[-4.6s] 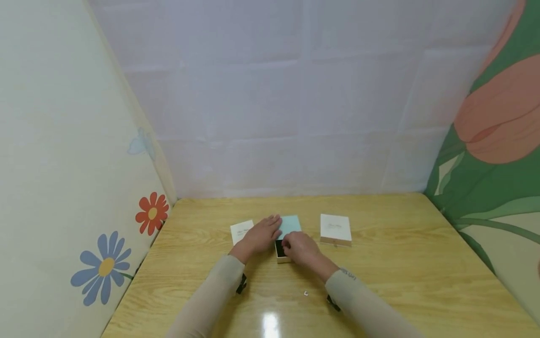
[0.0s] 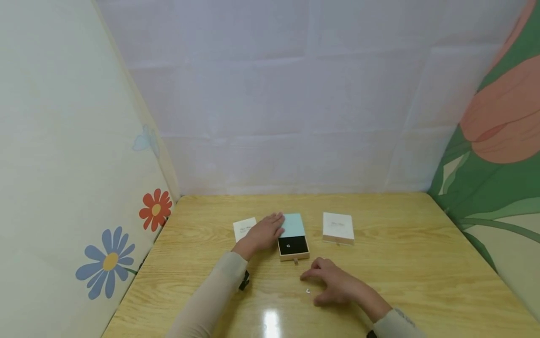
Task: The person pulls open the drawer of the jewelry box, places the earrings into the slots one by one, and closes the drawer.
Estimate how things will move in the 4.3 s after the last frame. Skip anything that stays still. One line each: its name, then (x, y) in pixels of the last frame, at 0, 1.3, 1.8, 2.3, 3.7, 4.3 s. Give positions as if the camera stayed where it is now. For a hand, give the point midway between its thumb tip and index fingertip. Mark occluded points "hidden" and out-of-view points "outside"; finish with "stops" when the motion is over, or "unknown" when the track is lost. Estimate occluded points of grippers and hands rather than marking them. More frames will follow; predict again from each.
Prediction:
small silver stud earring: (308, 291) hidden hidden hidden (304, 284) (300, 275)
right hand: (313, 296) (310, 297) (311, 296) (311, 294) (309, 286) (306, 282)

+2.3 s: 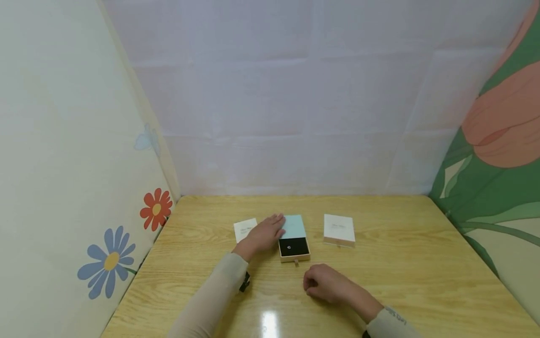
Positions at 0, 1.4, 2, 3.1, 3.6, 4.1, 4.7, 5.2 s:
small silver stud earring: hidden (304, 285) (301, 277) (304, 260) (303, 251) (301, 248) stops
right hand: (311, 296) (309, 288) (307, 284) (308, 265) (308, 254) (307, 250) (304, 249) (303, 251)

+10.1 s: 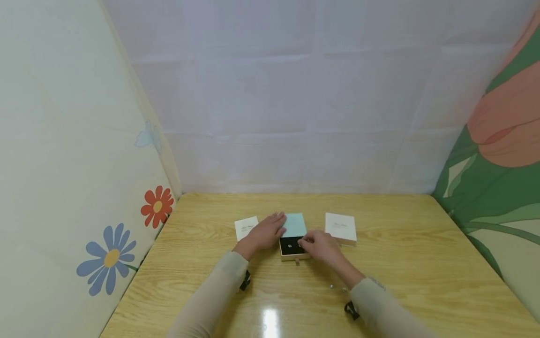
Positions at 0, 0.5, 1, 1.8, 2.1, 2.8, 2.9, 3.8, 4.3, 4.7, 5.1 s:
right hand: (304, 247) (304, 258) (300, 267) (297, 267) (296, 266) (295, 263) (295, 263) (295, 258) (294, 255) stops

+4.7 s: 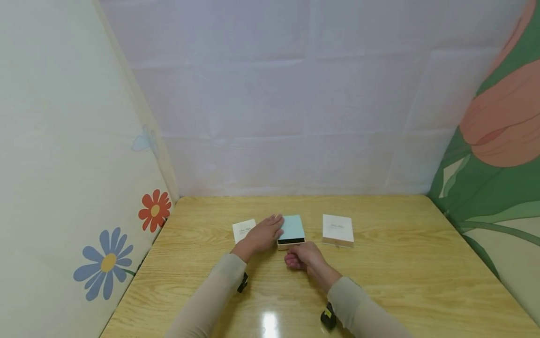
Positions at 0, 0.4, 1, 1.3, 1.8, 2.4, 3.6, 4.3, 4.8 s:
right hand: (292, 255) (292, 253) (292, 251) (291, 250) (291, 250) (291, 249) (297, 249) (317, 247) (330, 250)

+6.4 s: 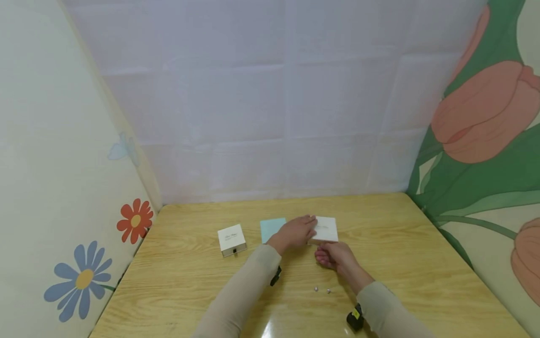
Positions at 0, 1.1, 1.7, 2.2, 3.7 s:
right hand: (324, 251) (325, 255) (325, 258) (325, 261) (324, 269)

